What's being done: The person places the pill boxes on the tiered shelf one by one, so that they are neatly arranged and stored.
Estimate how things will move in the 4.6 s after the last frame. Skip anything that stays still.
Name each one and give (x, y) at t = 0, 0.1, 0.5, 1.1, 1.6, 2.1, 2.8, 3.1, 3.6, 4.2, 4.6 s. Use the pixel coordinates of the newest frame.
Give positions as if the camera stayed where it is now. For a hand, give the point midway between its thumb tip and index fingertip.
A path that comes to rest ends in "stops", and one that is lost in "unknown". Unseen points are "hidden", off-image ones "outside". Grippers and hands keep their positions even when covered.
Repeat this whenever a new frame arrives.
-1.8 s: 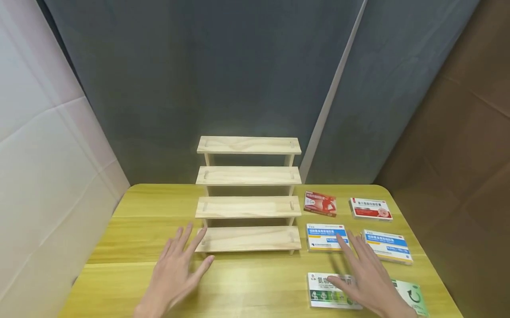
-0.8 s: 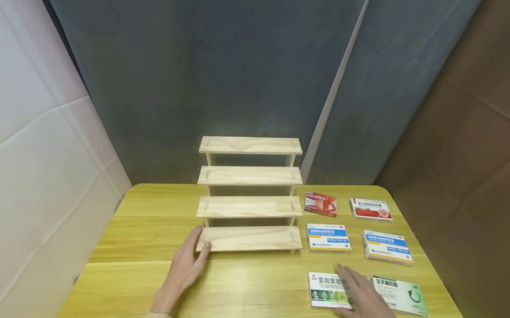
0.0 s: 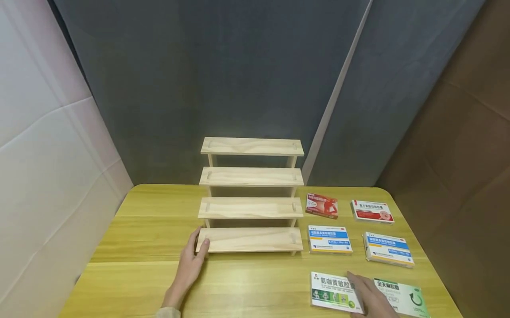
white pill box with green picture band: (336, 292) (335, 290) (331, 285) (327, 259) (321, 236) (315, 219) (297, 204) (288, 195) (280, 177) (266, 161) (256, 149)
right hand: (333, 292) (333, 291) (331, 288) (330, 268) (324, 251) (318, 236) (301, 218) (294, 210) (286, 190) (272, 171) (264, 158)

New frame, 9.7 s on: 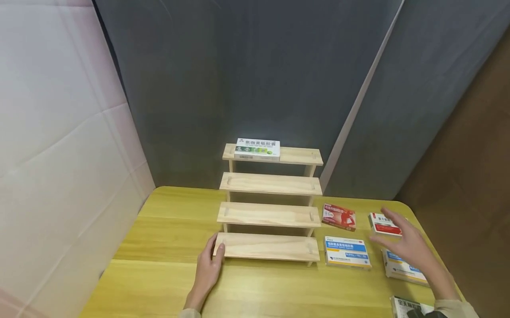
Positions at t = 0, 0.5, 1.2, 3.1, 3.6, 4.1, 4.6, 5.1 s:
white-green pill box with ring logo: (412, 308) (412, 308) (412, 308) hidden hidden (413, 287) (405, 267) (396, 244)
right hand: (365, 220) (381, 238) (390, 263) unknown

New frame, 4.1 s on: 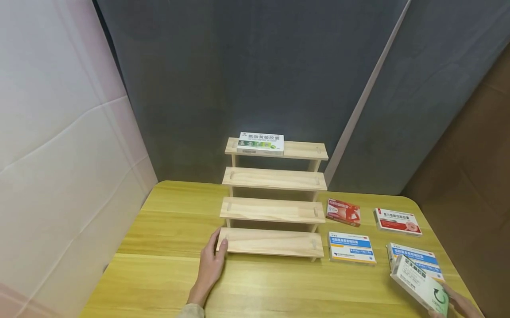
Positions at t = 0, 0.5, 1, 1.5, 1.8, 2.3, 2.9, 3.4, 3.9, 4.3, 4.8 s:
white-green pill box with ring logo: (420, 286) (413, 267) (405, 243) (394, 228) (389, 218) (381, 203) (372, 187) (365, 176) (354, 167) (344, 160) (334, 153)
right hand: (421, 291) (419, 274) (414, 257) (402, 240) (397, 228) (389, 212) (382, 195) (373, 184) (361, 173) (351, 166) (340, 158)

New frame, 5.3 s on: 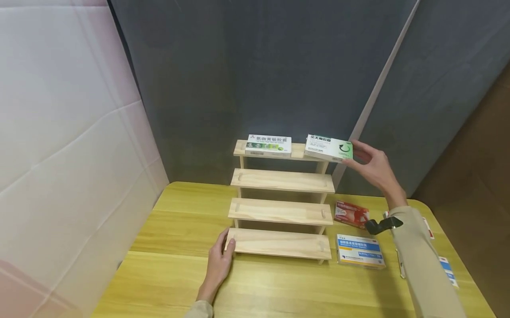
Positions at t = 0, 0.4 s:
white-green pill box with ring logo: (328, 148) (316, 150)
right hand: (335, 151) (322, 152)

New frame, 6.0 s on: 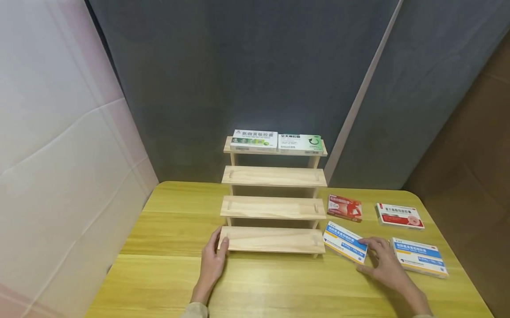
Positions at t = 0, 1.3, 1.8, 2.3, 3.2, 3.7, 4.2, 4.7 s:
blue and white pill box with yellow stripe: (346, 243) (355, 235) (360, 222) (354, 211) (325, 193) (312, 186) (301, 182) (291, 178)
right hand: (344, 253) (358, 245) (362, 237) (358, 228) (332, 206) (320, 196) (309, 190) (298, 185)

